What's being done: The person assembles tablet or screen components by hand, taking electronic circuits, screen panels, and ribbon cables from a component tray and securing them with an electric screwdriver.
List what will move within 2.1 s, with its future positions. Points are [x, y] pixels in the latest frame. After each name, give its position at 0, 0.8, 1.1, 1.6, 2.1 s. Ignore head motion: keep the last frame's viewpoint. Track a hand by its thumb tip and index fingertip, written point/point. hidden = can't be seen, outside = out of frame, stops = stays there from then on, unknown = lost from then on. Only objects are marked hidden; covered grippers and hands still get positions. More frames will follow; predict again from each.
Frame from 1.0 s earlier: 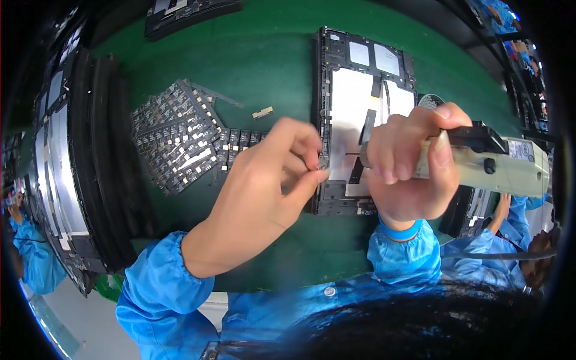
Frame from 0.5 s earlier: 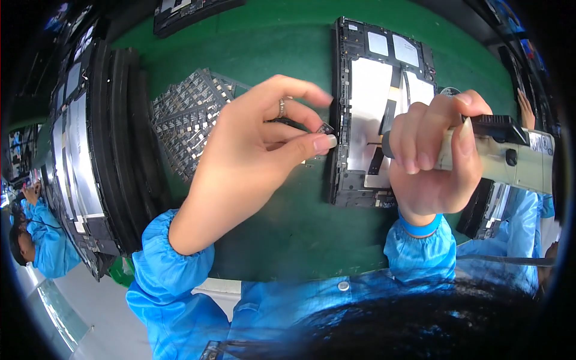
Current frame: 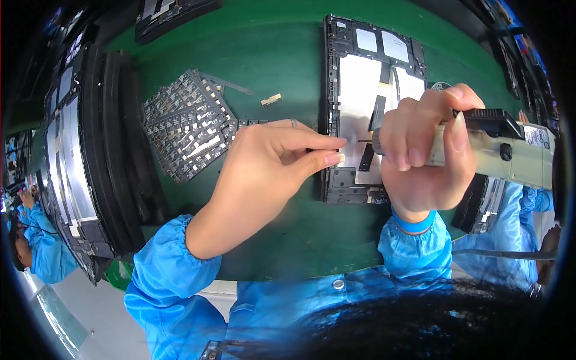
beige electric screwdriver: [481, 150] [448, 146] [447, 144] [442, 134] [516, 163]
small black circuit board: [339, 150] [327, 149] [329, 148] [330, 147] hidden
left hand: [327, 161]/[335, 146] [325, 159]/[313, 136] stops
right hand: [462, 129]/[447, 81] [409, 120]/[395, 84] [390, 119]/[383, 90] [362, 109]/[368, 92] [477, 129]/[483, 88]

